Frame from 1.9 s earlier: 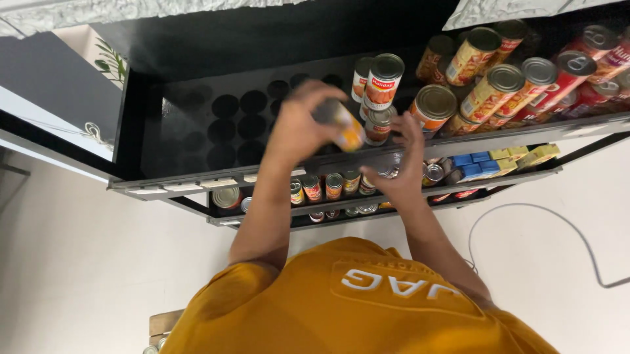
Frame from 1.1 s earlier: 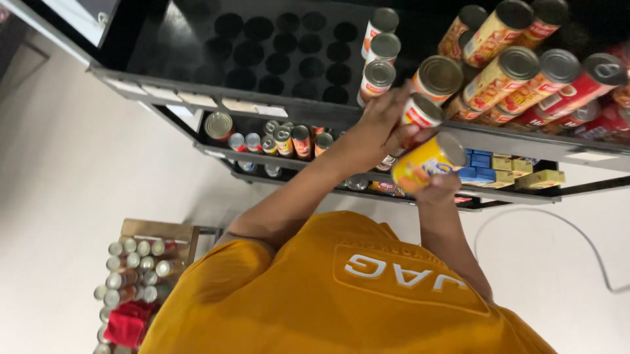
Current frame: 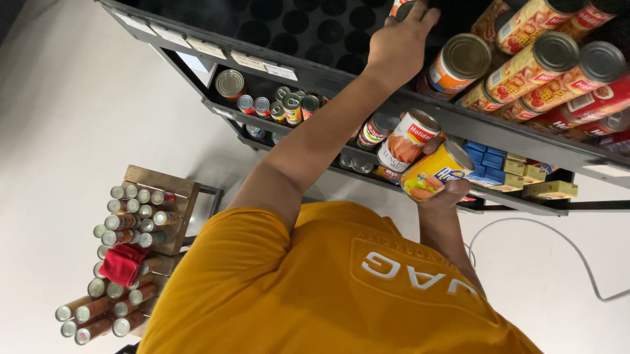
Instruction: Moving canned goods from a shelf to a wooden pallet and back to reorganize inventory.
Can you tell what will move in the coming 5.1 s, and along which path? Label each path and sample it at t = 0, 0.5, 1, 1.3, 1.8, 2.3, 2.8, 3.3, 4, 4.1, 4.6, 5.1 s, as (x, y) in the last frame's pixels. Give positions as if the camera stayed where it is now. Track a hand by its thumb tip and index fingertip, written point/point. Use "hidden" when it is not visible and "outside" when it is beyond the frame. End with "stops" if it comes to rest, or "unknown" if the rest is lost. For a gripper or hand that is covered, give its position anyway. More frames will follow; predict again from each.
yellow Argentina can: (437, 172) (431, 175) (420, 173) (424, 177) (426, 193) (357, 213) (232, 245) (180, 282) (190, 279) (192, 279) (196, 279) (191, 278)
red and white Holiday can: (408, 141) (402, 144) (393, 142) (398, 145) (397, 164) (327, 187) (201, 220) (146, 251) (158, 248) (160, 247) (165, 247) (159, 245)
pair of white Holiday cans: (404, 15) (403, 36) (409, 16) (409, 13) (394, 45) (256, 185) (145, 238) (114, 262) (112, 261) (114, 260) (118, 259) (121, 255)
left hand: (412, 43)/(433, 8) (406, 37)/(416, 1) (419, 50)/(407, 1) (408, 39)/(414, 7) (384, 33)/(379, 16) (257, 174)/(261, 145) (146, 236)/(136, 214) (124, 259)/(101, 235) (121, 263)/(101, 233) (123, 260)/(105, 230) (124, 259)/(108, 229) (126, 255)/(112, 226)
right hand: (453, 186)/(429, 154) (446, 188)/(434, 144) (433, 185)/(431, 135) (436, 191)/(437, 143) (440, 205)/(432, 164) (365, 225)/(355, 188) (234, 257)/(231, 222) (175, 295)/(181, 254) (186, 296)/(192, 256) (188, 297)/(194, 255) (193, 296)/(198, 254) (188, 294)/(193, 253)

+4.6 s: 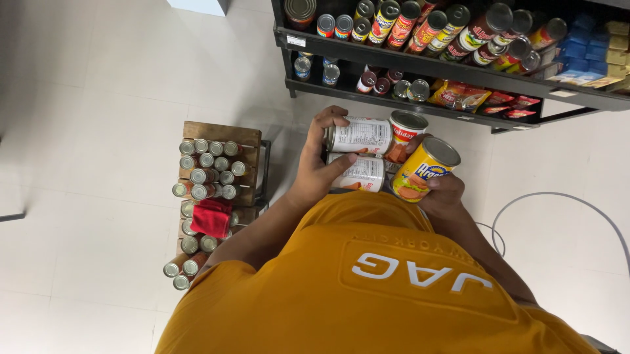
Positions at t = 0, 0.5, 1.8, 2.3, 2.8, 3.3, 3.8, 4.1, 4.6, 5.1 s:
yellow Argentina can: (425, 169) (426, 166) (411, 170) (375, 173) (355, 137) (337, 47) (240, 82) (194, 97) (169, 104) (181, 133)
red and white Holiday can: (403, 136) (403, 133) (393, 134) (354, 140) (330, 117) (310, 53) (239, 100) (199, 111) (174, 107) (179, 128)
pair of white Holiday cans: (357, 154) (358, 151) (347, 155) (312, 168) (296, 151) (289, 91) (238, 138) (200, 152) (193, 153) (204, 157)
left hand: (353, 158)/(346, 124) (354, 154)/(346, 121) (342, 152)/(328, 117) (304, 166)/(289, 134) (285, 148)/(264, 124) (290, 97)/(253, 78) (235, 142)/(209, 146) (196, 157)/(167, 159) (189, 155)/(175, 162) (203, 160)/(198, 170)
right hand: (434, 182)/(413, 148) (434, 179)/(413, 146) (420, 184)/(397, 149) (389, 182)/(363, 153) (369, 147)/(345, 130) (357, 52)/(325, 49) (260, 73)/(241, 90) (217, 89)/(205, 103) (184, 104)/(169, 105) (193, 136)/(182, 136)

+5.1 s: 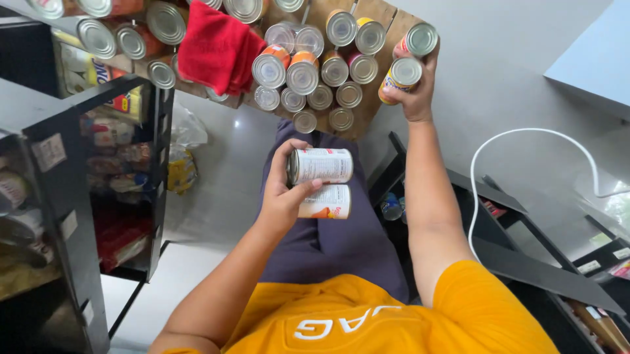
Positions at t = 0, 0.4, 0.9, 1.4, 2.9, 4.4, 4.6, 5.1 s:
yellow Argentina can: (400, 80) (391, 82) (379, 88) stops
red and white Holiday can: (415, 43) (404, 43) (395, 49) (395, 49) (395, 49) (364, 132) (360, 147) (353, 129)
pair of white Holiday cans: (322, 183) (337, 179) (329, 182) (312, 168) (339, 82) (339, 93) stops
left hand: (317, 183)/(304, 145) (335, 181)/(320, 147) (328, 184)/(313, 150) (312, 174)/(296, 137) (345, 101)/(365, 72) (306, 161)/(309, 146) (302, 161)/(309, 145) (297, 166)/(305, 159)
right hand: (385, 88)/(397, 52) (383, 92)/(389, 69) (362, 95)/(387, 71) (379, 97)/(408, 71) (383, 84)/(380, 70) (368, 147)/(403, 118) (353, 151)/(390, 139) (337, 131)/(371, 111)

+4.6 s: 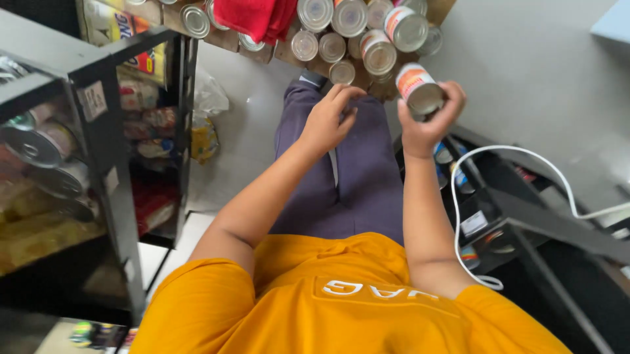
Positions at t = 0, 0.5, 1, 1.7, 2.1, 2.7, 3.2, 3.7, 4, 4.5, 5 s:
red and white Holiday can: (419, 91) (411, 73) (412, 82) hidden hidden hidden hidden hidden hidden hidden hidden
left hand: (352, 112)/(361, 94) (342, 120)/(351, 113) (366, 156)/(373, 148) outside outside outside outside outside outside outside outside
right hand: (405, 100)/(446, 86) (384, 83)/(425, 57) (366, 136)/(395, 128) outside outside outside outside outside outside outside outside

